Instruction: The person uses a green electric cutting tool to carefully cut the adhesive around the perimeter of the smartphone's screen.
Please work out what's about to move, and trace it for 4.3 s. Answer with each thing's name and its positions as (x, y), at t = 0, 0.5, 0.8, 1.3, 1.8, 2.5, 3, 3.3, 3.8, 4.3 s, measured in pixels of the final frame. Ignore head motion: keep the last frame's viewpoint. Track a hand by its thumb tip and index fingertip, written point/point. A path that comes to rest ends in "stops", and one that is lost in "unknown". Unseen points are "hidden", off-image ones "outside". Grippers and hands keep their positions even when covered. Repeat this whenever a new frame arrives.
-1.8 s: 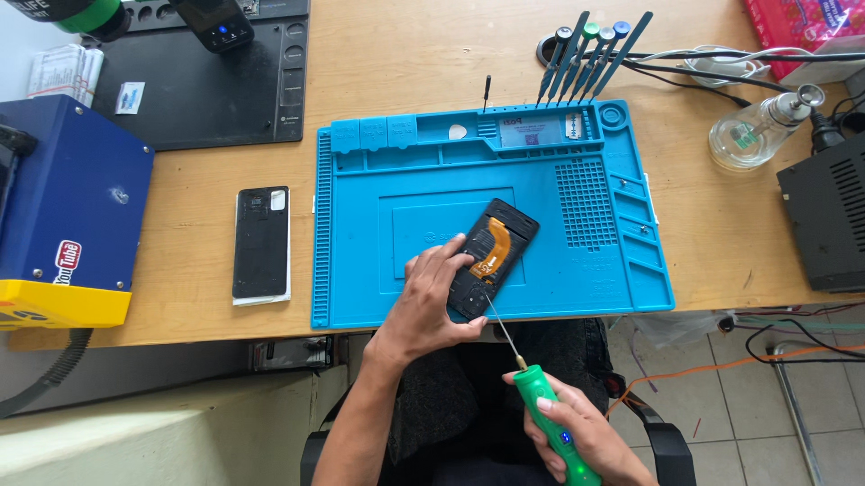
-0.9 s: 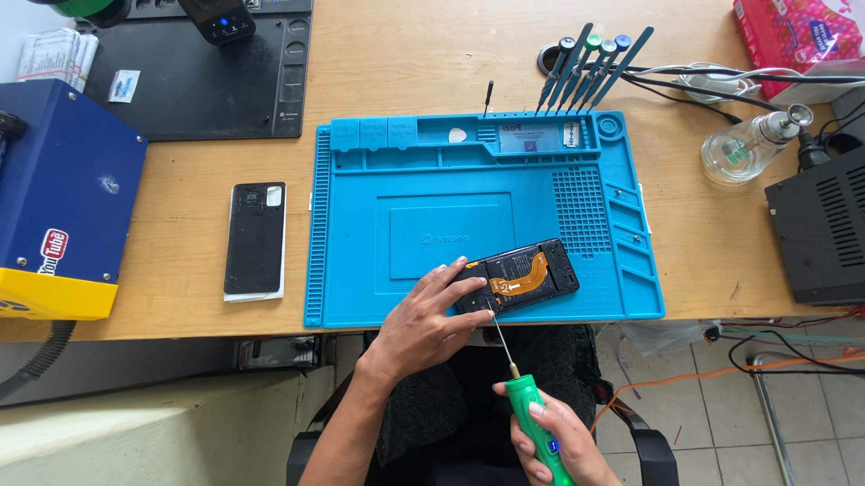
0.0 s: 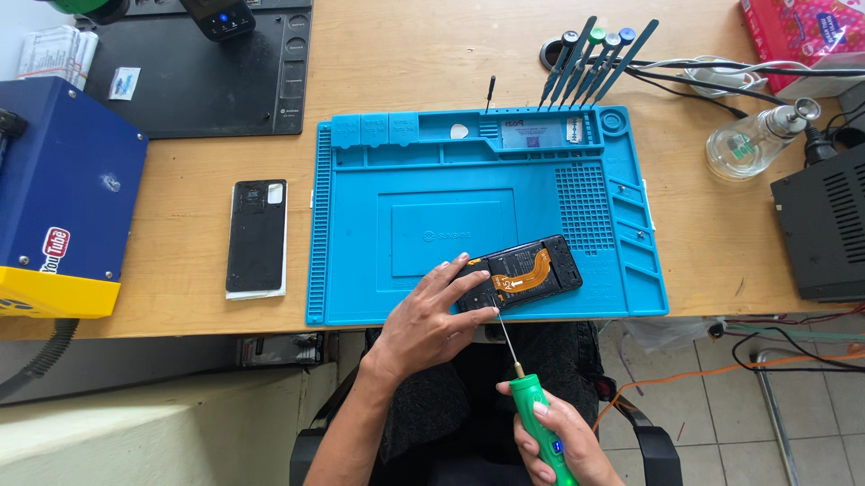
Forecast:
left hand: (476, 323)/(496, 311) (476, 322)/(498, 311) (476, 323)/(499, 310) (478, 323)/(499, 310) (478, 322)/(497, 311) (477, 323)/(498, 309) (476, 323)/(494, 313) (476, 322)/(493, 312) (477, 322)/(494, 307) (480, 319)/(495, 286)
right hand: (532, 403)/(497, 384) (532, 402)/(497, 382) (532, 401)/(499, 382) (532, 400)/(498, 382) (529, 397)/(496, 381) (529, 392)/(495, 376) (524, 391)/(493, 375) stops

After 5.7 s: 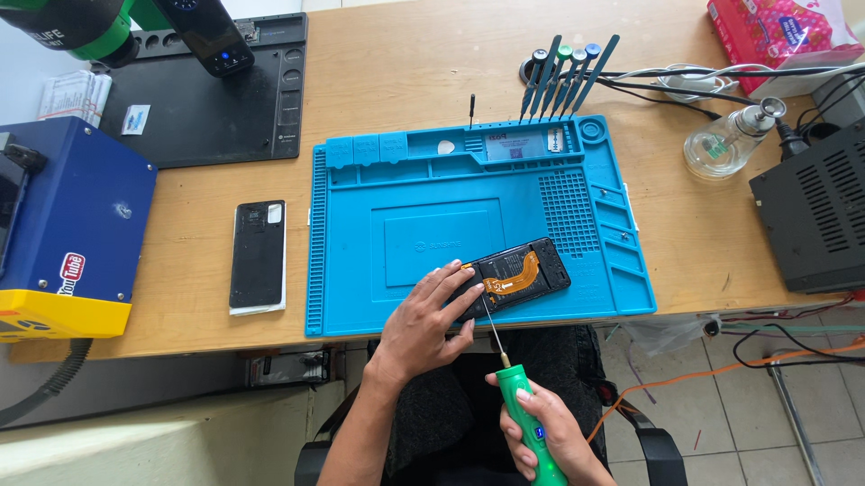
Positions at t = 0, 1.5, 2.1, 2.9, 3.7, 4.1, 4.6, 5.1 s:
left hand: (473, 323)/(484, 284) (473, 321)/(467, 271) (473, 318)/(481, 301) (452, 292)/(444, 295) (482, 323)/(470, 279) (479, 327)/(491, 312) (478, 324)/(490, 309) (467, 310)/(478, 297)
right hand: (514, 388)/(485, 379) (523, 395)/(495, 382) (522, 391)/(494, 379) (520, 392)/(493, 379) (523, 396)/(493, 384) (522, 394)/(493, 381) (522, 394)/(493, 383) (521, 411)/(488, 394)

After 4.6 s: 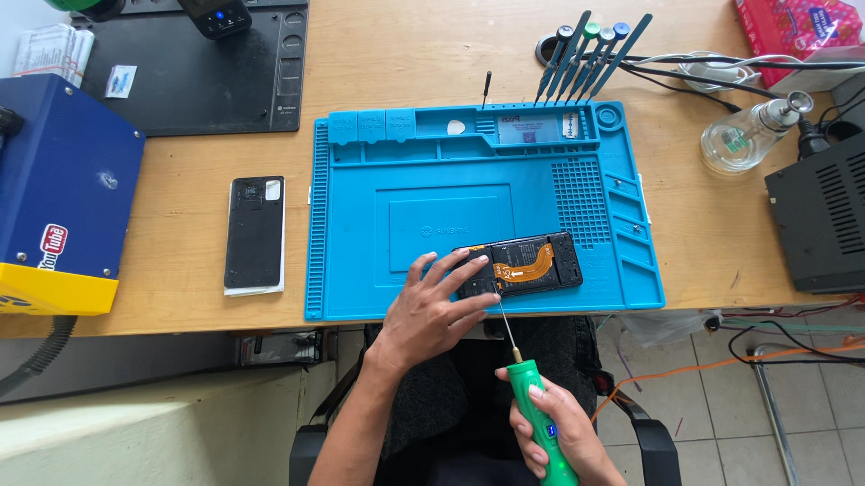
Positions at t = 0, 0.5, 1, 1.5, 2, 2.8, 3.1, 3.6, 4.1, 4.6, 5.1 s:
green electric cutting tool: (541, 414) (539, 425) (544, 424) (568, 426) (554, 421) (544, 415) (538, 417) (537, 417) (540, 416) stops
left hand: (484, 314)/(499, 299) (474, 299)/(487, 287) (471, 299)/(479, 292) (430, 252)/(436, 250) (360, 159)/(354, 162) (403, 178)/(354, 129) (502, 331)/(474, 223) (492, 305)/(482, 249) (492, 305)/(473, 244) (492, 305)/(472, 244) (476, 315)/(471, 244)
right hand: (527, 386)/(496, 373) (525, 403)/(491, 384) (528, 404)/(496, 386) (554, 404)/(520, 384) (536, 398)/(508, 380) (530, 386)/(497, 373) (525, 389)/(493, 376) (526, 388)/(493, 375) (529, 384)/(495, 373) (531, 384)/(498, 374) (536, 392)/(503, 374)

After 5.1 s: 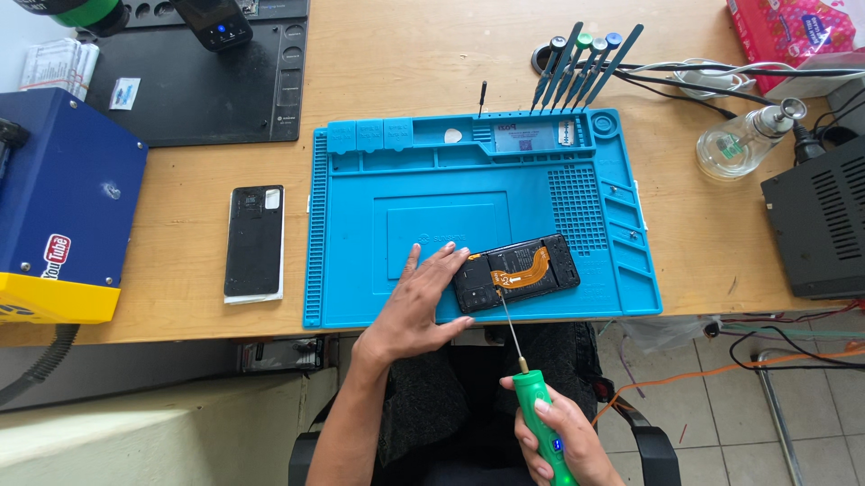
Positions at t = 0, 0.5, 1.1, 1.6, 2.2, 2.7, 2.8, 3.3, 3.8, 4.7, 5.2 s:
green electric cutting tool: (543, 425) (543, 426) (555, 424) (561, 427) (546, 432) (543, 427) (542, 430) (544, 425) (544, 413) (549, 392) (549, 386)
opened smartphone with orange flex cable: (515, 273) (516, 264) (513, 243) (513, 243) (507, 242) (502, 238) (501, 239) (496, 239) stops
left hand: (473, 322)/(468, 251) (479, 308)/(458, 248) (507, 311)/(474, 266) (496, 325)/(490, 292) (494, 326)/(495, 296) (502, 334)/(506, 296) (506, 339)/(513, 297) (514, 347)/(520, 298) stops
right hand: (534, 399)/(501, 381) (531, 403)/(501, 382) (547, 399)/(512, 376) (544, 405)/(518, 378) (534, 406)/(510, 382) (533, 400)/(508, 375) (532, 401)/(507, 377) (535, 397)/(510, 375) (537, 382)/(509, 362) (542, 359)/(515, 350) (545, 354)/(514, 341)

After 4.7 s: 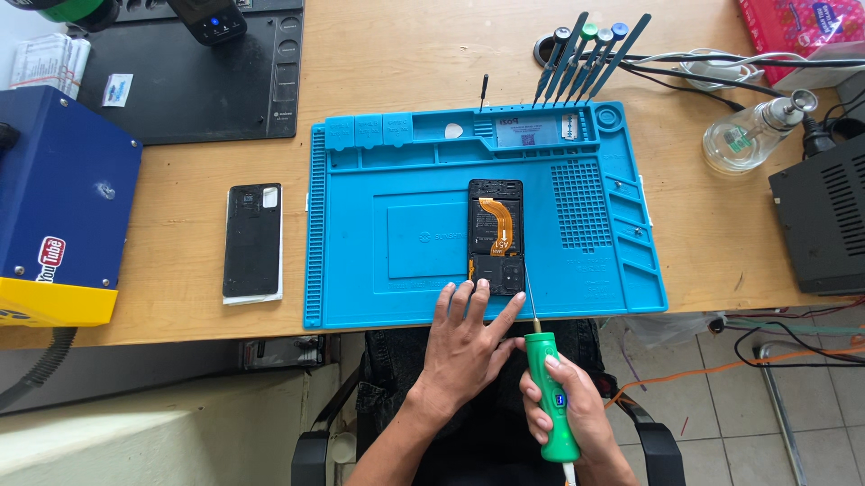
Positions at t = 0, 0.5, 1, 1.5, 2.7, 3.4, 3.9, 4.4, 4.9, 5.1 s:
green electric cutting tool: (553, 390) (553, 384) (554, 378) (555, 373) (565, 354) (566, 347) (563, 342) (562, 335) stops
right hand: (546, 356)/(518, 347) (549, 352)/(517, 338) (551, 344)/(517, 333) (551, 339)/(516, 328) (566, 320)/(520, 313) (567, 311)/(520, 305) (565, 306)/(520, 300) (564, 299)/(519, 295) stops

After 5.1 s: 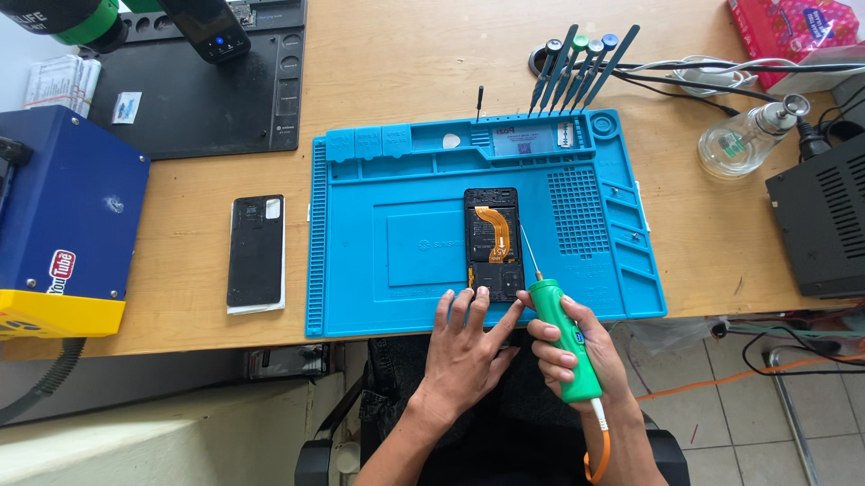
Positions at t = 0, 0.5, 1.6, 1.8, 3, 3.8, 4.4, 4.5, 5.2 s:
green electric cutting tool: (562, 335) (563, 332) (562, 322) (560, 324) (576, 360) (551, 412) (546, 426) stops
left hand: (516, 347)/(523, 299) (516, 347)/(523, 299) (515, 347)/(522, 301) (514, 346)/(521, 301) (517, 338)/(507, 294) (472, 323)/(482, 322) (469, 341)/(476, 332) stops
right hand: (564, 299)/(518, 295) (563, 297)/(517, 293) (562, 286)/(519, 284) (561, 289)/(517, 286) (575, 326)/(531, 312) (530, 424)/(525, 380) (532, 438)/(524, 395) stops

